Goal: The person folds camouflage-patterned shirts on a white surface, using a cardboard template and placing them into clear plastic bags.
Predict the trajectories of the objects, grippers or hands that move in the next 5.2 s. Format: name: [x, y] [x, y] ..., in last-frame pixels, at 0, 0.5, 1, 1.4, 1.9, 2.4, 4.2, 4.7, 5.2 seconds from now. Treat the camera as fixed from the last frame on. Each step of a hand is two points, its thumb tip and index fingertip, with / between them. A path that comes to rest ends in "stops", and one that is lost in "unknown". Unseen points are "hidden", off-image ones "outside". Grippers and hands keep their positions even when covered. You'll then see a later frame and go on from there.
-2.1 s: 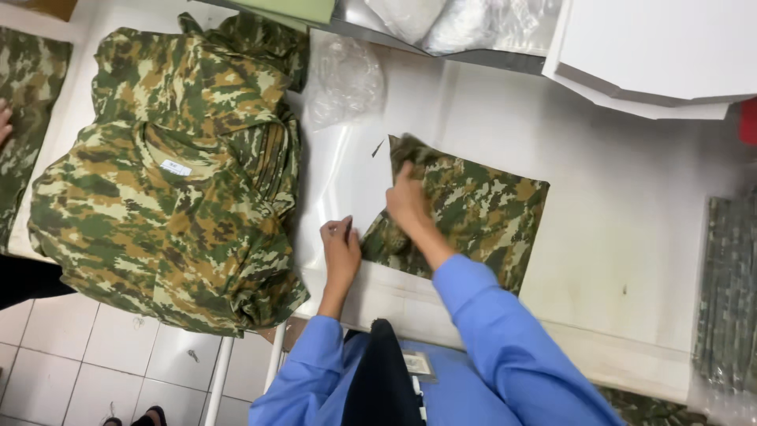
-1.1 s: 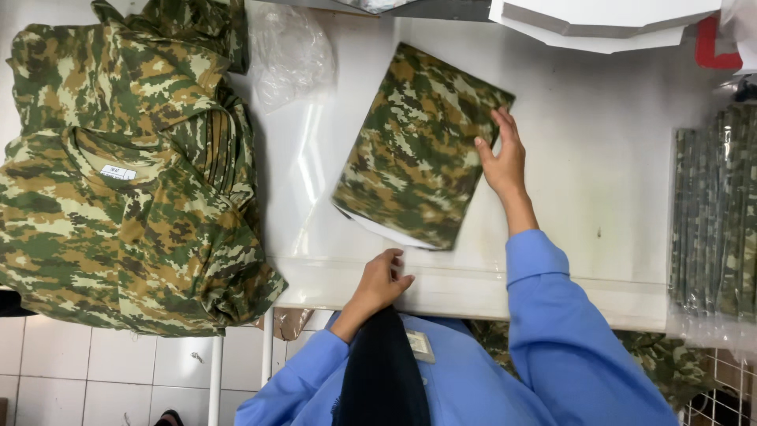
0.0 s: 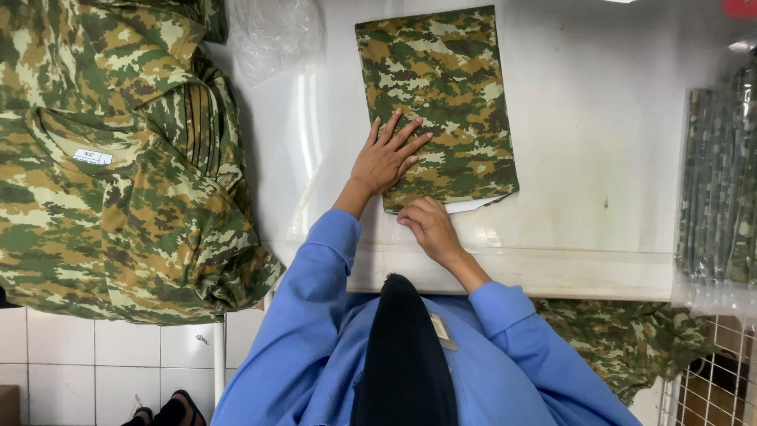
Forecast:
black thread snips with pink ribbon: hidden hidden hidden hidden hidden hidden hidden [378, 134] [489, 169]
left hand: [422, 161]/[437, 137] [424, 161]/[439, 137] [422, 160]/[434, 136] [400, 217]/[393, 197] [390, 212]/[389, 209] [383, 213]/[382, 216] [348, 157]/[347, 152] [395, 153]/[408, 148] [421, 254]/[417, 225]
right hand: [400, 227]/[399, 228] [393, 215]/[399, 207] [415, 248]/[415, 248] [448, 207]/[446, 198] [449, 201]/[448, 197] [386, 138]/[386, 133] unknown

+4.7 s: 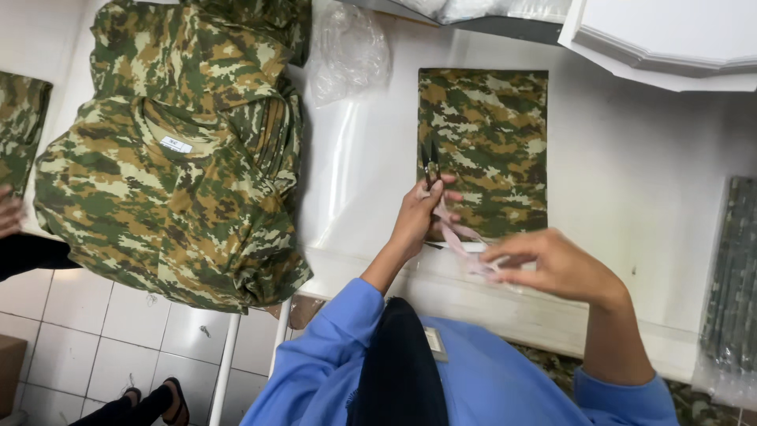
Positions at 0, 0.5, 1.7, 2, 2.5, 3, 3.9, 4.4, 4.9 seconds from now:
black thread snips with pink ribbon: [432, 169] [526, 218] [433, 247] [437, 246] [437, 244] [434, 241] [436, 246] [456, 245] [441, 247]
left hand: [441, 188]/[453, 185] [447, 287]/[448, 258] [418, 246]/[418, 249] [422, 246]/[418, 247] [415, 248]/[415, 249] [415, 247]/[418, 255] [411, 247]/[414, 254] [427, 246]/[425, 256] [420, 248]/[421, 252]
right hand: [493, 281]/[475, 264] [530, 227]/[517, 220] [435, 255]/[433, 247] [439, 256]/[438, 247] [438, 254]/[437, 243] [433, 250]/[430, 242] [437, 256]/[434, 246] [453, 257]/[454, 244] [441, 257]/[440, 245]

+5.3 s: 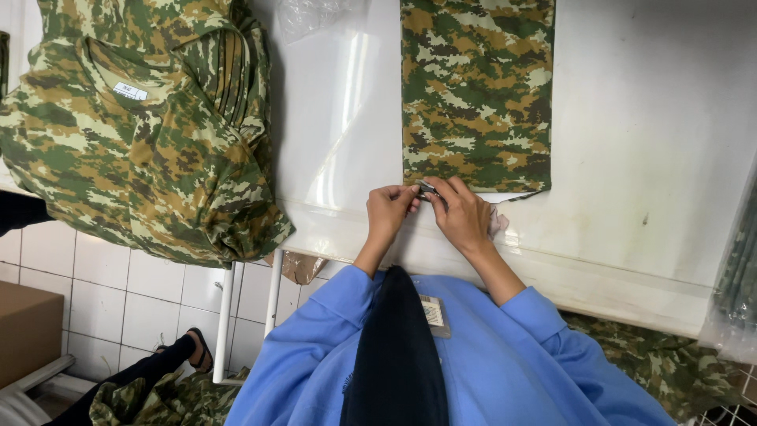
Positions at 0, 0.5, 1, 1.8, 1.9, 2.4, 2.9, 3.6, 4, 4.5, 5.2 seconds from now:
folded camouflage shirt with cardboard insert: [477, 95] [477, 95] [477, 95] [477, 95] [477, 95] [477, 95] [477, 95] [466, 104] [435, 146] [443, 157] [443, 157]
black thread snips with pink ribbon: [428, 189] [421, 190] [421, 188] [445, 179] [450, 179] outside outside outside stops
left hand: [417, 194]/[419, 199] [407, 198]/[410, 202] [404, 198]/[407, 202] [387, 229]/[390, 238] [362, 278]/[366, 287] [316, 337]/[321, 331] [305, 265]/[301, 270] [390, 163]/[383, 150] [465, 241]/[486, 208] [494, 277]/[518, 242] [430, 177]/[426, 145]
right hand: [429, 200]/[427, 188] [422, 200]/[420, 191] [423, 199]/[420, 186] [433, 195]/[444, 169] [442, 194]/[450, 178] outside outside [499, 178]/[527, 168] [534, 92]/[539, 104] [585, 67]/[603, 45] outside

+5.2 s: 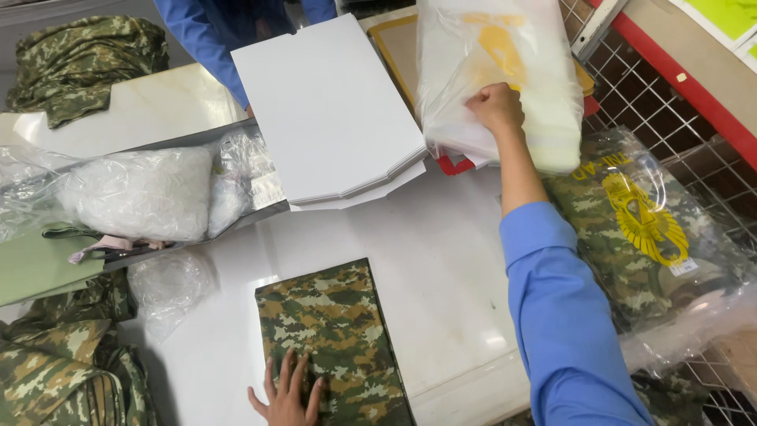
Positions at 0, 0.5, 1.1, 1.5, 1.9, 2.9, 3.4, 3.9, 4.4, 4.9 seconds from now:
clear plastic bag with yellow emblem: [497, 71] [482, 79] [458, 210] [362, 331] [343, 352] [344, 351] [300, 305] [306, 301] [299, 303] [298, 300]
left hand: [325, 384]/[309, 360] [326, 386]/[306, 361] [362, 368]/[353, 334] [310, 384]/[311, 390] [301, 398]/[292, 423] [305, 399]/[296, 418] [308, 377]/[300, 363] [340, 376]/[350, 391] [343, 413]/[345, 397] [356, 414]/[345, 385]
right hand: [470, 108]/[482, 117] [503, 94]/[501, 90] [409, 261]/[406, 265] [312, 424]/[315, 390] [312, 402]/[311, 411] [316, 391]/[315, 395] [258, 409]/[254, 403] [336, 415]/[328, 397] [353, 393]/[338, 376] [349, 393]/[355, 362]

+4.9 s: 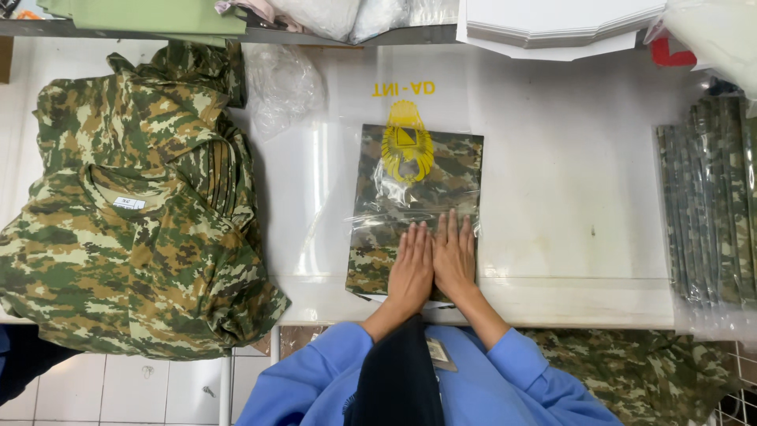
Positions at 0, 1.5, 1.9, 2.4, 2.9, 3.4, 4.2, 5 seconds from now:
folded camouflage shirt with cardboard insert: [415, 214] [420, 213] [437, 237] [426, 237] [428, 228] [424, 232] [424, 232] [429, 182]
clear plastic bag with yellow emblem: [408, 144] [388, 74] [407, 106] [409, 98] [432, 97] [433, 106] [424, 216] [432, 188]
left hand: [434, 266]/[433, 238] [386, 178]/[375, 154] [445, 206]/[441, 199] [485, 148]/[484, 146] [503, 174]/[498, 176] [373, 172]/[365, 165] [352, 306]/[356, 308] [528, 260]/[529, 214]
right hand: [431, 247]/[444, 223] [435, 152]/[434, 119] [495, 192]/[506, 173] [489, 172]/[480, 177] [495, 171]/[498, 170] [491, 183]/[491, 178] [486, 316]/[490, 322] [473, 271]/[475, 248]

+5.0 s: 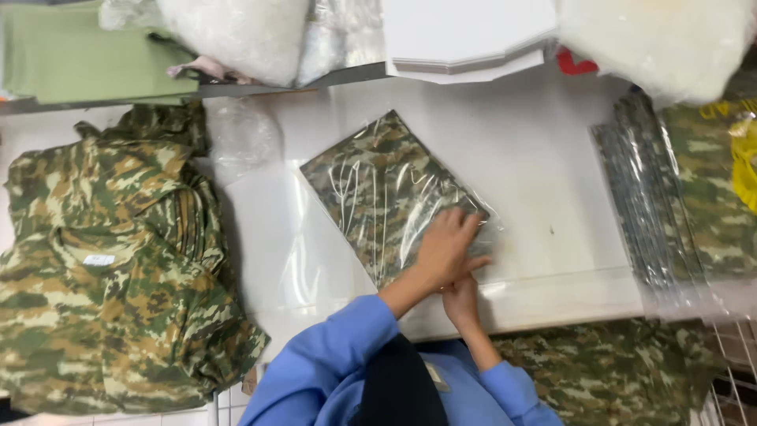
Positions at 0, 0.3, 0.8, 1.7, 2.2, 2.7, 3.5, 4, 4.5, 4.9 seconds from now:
folded camouflage shirt with cardboard insert: [393, 205] [396, 190] [394, 184] [393, 218] [458, 250] [653, 307] [742, 187] outside [749, 178] [749, 178]
clear plastic bag with yellow emblem: [396, 211] [402, 196] [399, 194] [395, 225] [462, 254] [652, 308] [742, 190] outside outside outside
left hand: [489, 266]/[482, 223] [477, 264]/[476, 262] [381, 275]/[363, 269] [349, 262]/[342, 255] [436, 295]/[425, 286] [648, 360]/[594, 339] [677, 179]/[658, 160] [686, 162]/[648, 136] [593, 276]/[597, 253] [477, 368]/[482, 369]
right hand: [448, 284]/[447, 262] [440, 266]/[440, 264] [488, 223]/[503, 224] [466, 278]/[491, 267] [510, 315]/[518, 315] [743, 383]/[733, 378] outside outside [505, 402]/[523, 402] [505, 387]/[530, 370]

